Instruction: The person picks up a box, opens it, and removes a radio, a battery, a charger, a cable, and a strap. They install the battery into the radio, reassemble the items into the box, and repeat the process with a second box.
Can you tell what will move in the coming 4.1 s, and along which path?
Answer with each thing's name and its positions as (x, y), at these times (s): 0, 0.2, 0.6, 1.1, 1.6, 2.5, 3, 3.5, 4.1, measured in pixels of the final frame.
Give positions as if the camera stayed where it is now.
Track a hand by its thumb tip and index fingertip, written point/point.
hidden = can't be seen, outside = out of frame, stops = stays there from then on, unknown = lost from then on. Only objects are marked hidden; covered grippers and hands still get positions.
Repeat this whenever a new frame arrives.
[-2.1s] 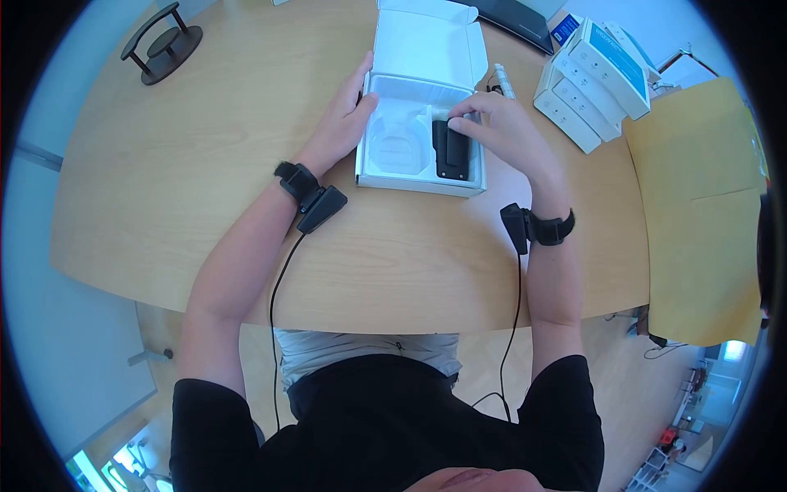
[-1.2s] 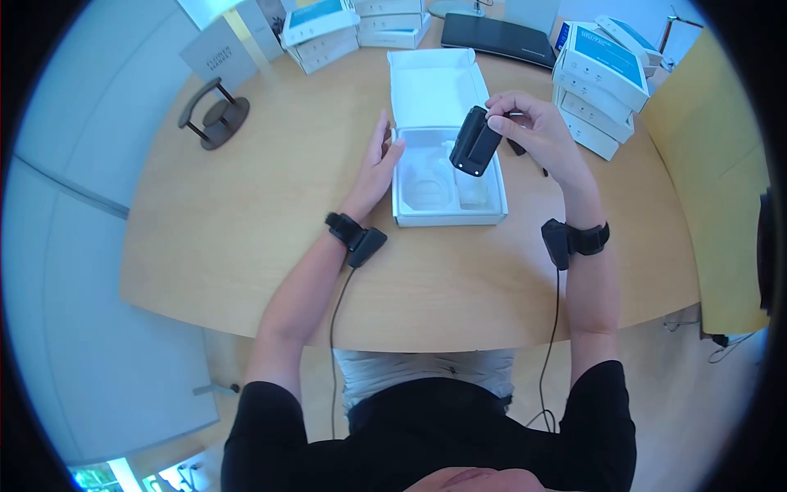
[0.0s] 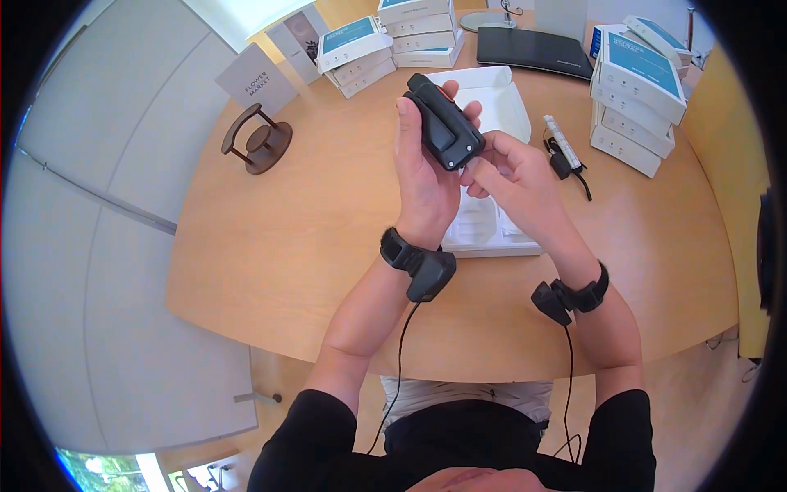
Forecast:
black handheld radio: (441, 119) (433, 125) (433, 130) (427, 124) (390, 110) (427, 99) (477, 123) (473, 121) (425, 105)
black battery with belt clip: (444, 129) (418, 139) (418, 144) (437, 133) (462, 151) (458, 136) (483, 147) (480, 144) (465, 136)
left hand: (387, 101)/(445, 90) (356, 118)/(426, 94) (365, 117)/(436, 112) (379, 106)/(429, 99) (346, 107)/(385, 86) (466, 111)/(423, 67) (506, 145)/(486, 98) (505, 140)/(473, 86) (393, 99)/(434, 82)
right hand: (470, 163)/(464, 156) (463, 177)/(460, 155) (462, 182)/(462, 153) (467, 165)/(466, 121) (472, 178)/(472, 133) (463, 185)/(472, 114) (471, 199)/(482, 85) (471, 188)/(478, 80) (467, 166)/(465, 103)

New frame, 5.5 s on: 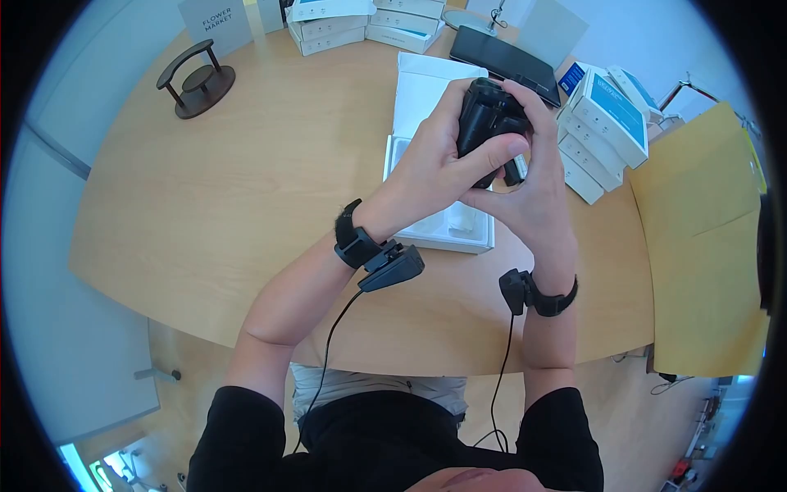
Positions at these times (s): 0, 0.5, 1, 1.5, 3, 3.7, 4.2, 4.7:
black handheld radio: (491, 127) (491, 128) (555, 115) (539, 116) (446, 202) stops
black battery with belt clip: (487, 135) (485, 134) (566, 118) (552, 116) (449, 205) stops
antenna in clear plastic wrapper: (520, 164) (520, 164) (520, 164) (520, 164) (520, 164) (513, 152) (442, 141) (406, 172)
left hand: (516, 143)/(503, 101) (514, 139)/(501, 109) (498, 112)/(494, 96) (399, 168)/(408, 144) (380, 161)/(390, 141) stops
right hand: (456, 183)/(505, 88) (462, 176)/(503, 96) (538, 150)/(571, 82) (533, 136)/(546, 89) (444, 209)/(452, 181) (521, 167)/(528, 164) (477, 148)/(478, 139) (494, 143)/(494, 137)

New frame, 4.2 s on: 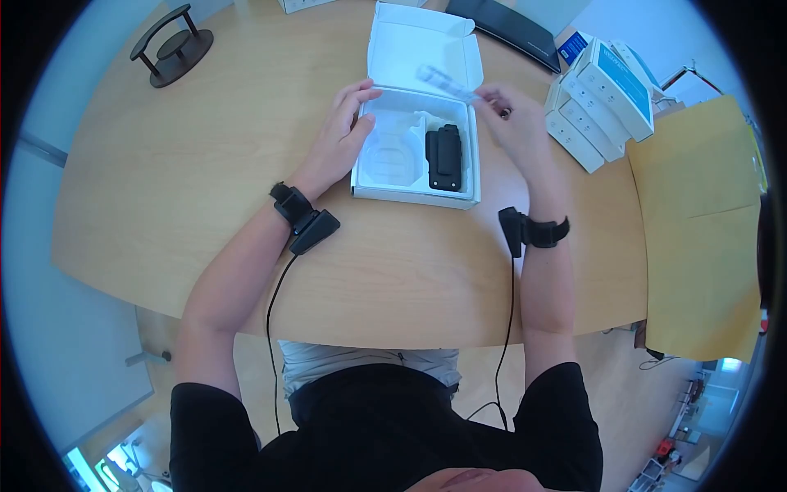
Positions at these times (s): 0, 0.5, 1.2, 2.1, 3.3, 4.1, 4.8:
antenna in clear plastic wrapper: (448, 85) (408, 115) (408, 115) (408, 115) (408, 115) hidden hidden
bundled black USB cable: hidden hidden (518, 118) (405, 116) stops
thin black wrist strap: (527, 157) (527, 157) (527, 157) (527, 157) (492, 81) (438, 116) (438, 116)
small black charger plug: (508, 135) (508, 135) (508, 135) (508, 135) (508, 135) (507, 136) (394, 158)
right hand: (477, 103)/(478, 94) (496, 100)/(495, 94) (528, 130)/(534, 129) (499, 98)/(500, 90) (498, 97)/(495, 91) (508, 125)/(514, 114) (397, 158)/(394, 135)

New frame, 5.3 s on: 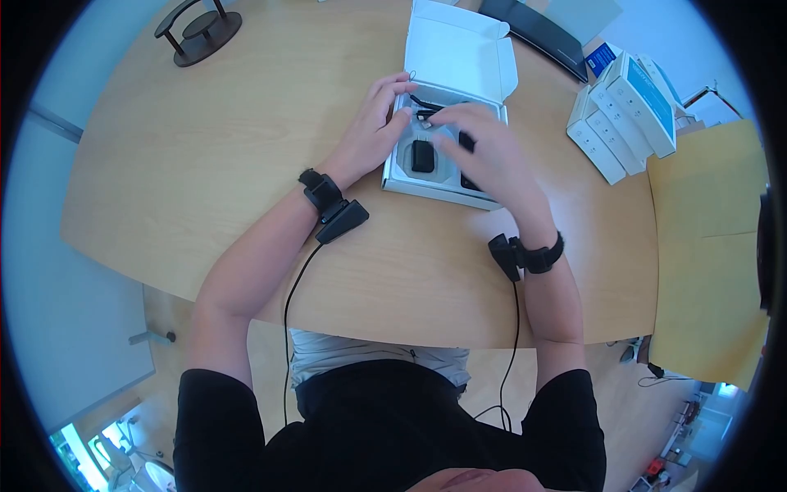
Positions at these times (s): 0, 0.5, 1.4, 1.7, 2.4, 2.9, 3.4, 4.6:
thin black wrist strap: (425, 105) (426, 102) (438, 110) (465, 118) (465, 118) (465, 118) (465, 118) hidden
left hand: (410, 110)/(416, 86) (402, 106)/(396, 71) (405, 110)/(416, 88) (408, 110)/(419, 90) (395, 35)/(410, 50) (408, 75)/(415, 55) (400, 76)/(407, 60) (414, 105)/(404, 84)
right hand: (440, 135)/(442, 119) (460, 122)/(471, 124) (456, 122)/(448, 114) (542, 84)/(517, 82) (534, 100)/(502, 90) (529, 99)/(496, 95) (526, 102)/(495, 93) (496, 103)/(498, 93)

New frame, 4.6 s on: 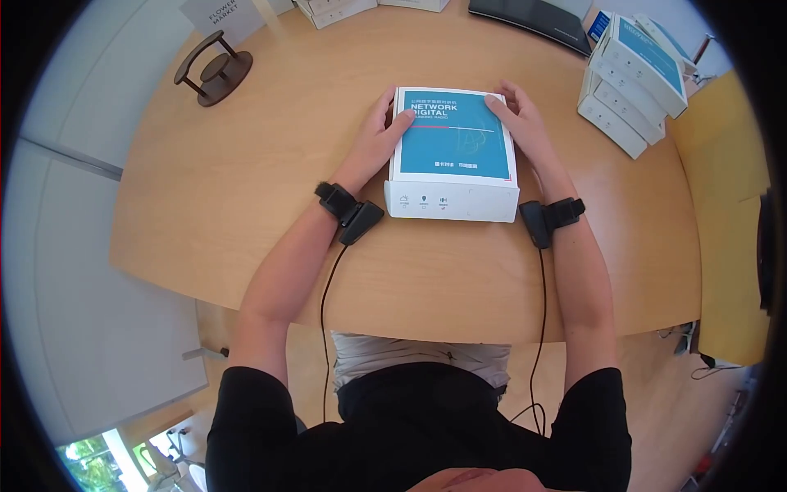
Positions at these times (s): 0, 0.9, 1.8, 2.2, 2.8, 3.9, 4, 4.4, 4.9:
white cardboard box with teal lid: (454, 148) (477, 126) (453, 108) (450, 111) (450, 112) stops
left hand: (411, 111)/(402, 94) (445, 140)/(440, 77) (437, 114)/(402, 67) (430, 106)/(400, 63) (431, 106)/(397, 65) (356, 49)/(405, 62) (353, 47)/(402, 66) (354, 34)/(407, 68) (358, 48)/(382, 83)
right hand: (494, 94)/(497, 85) (512, 80)/(493, 92) (528, 78)/(505, 74) (558, 63)/(502, 52) (538, 51)/(498, 44) (538, 68)/(500, 68) (537, 68)/(501, 65) (538, 69)/(505, 59) (538, 68)/(505, 60)

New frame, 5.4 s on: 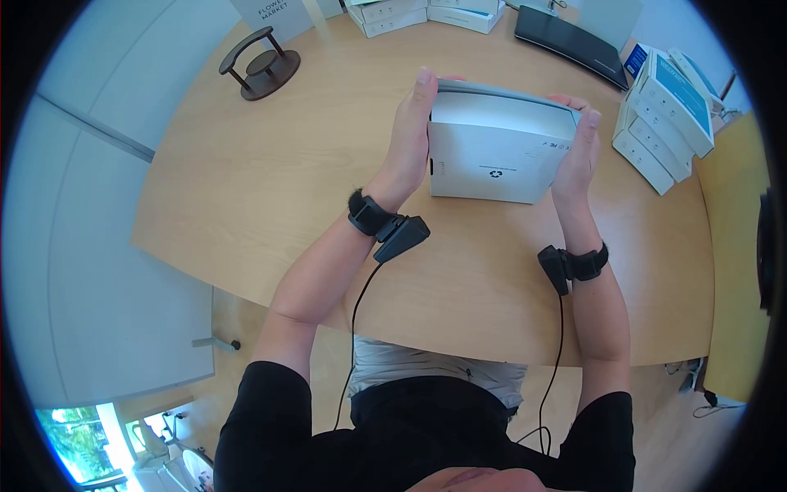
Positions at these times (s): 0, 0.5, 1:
left hand: (425, 74)/(463, 81) (451, 95)/(456, 88) (497, 163)/(481, 116)
right hand: (593, 110)/(550, 100) (571, 112)/(545, 92) (576, 127)/(552, 129)

